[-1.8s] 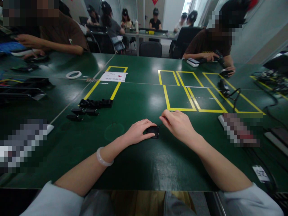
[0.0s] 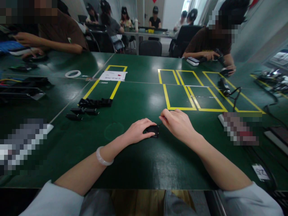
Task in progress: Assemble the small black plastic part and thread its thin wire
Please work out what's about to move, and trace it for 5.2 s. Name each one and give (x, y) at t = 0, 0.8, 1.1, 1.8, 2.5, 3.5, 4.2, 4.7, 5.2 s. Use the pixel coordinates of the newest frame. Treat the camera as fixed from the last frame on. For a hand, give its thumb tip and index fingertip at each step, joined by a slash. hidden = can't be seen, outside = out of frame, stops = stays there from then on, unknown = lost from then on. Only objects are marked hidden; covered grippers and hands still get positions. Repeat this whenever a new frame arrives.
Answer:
right hand: (161, 117)/(163, 119) (162, 117)/(162, 116) (164, 116)/(162, 115) (161, 117)/(164, 118) (164, 116)/(162, 114) (163, 117)/(162, 114) (163, 115)/(163, 116) (164, 116)/(163, 115) (164, 116)/(162, 113)

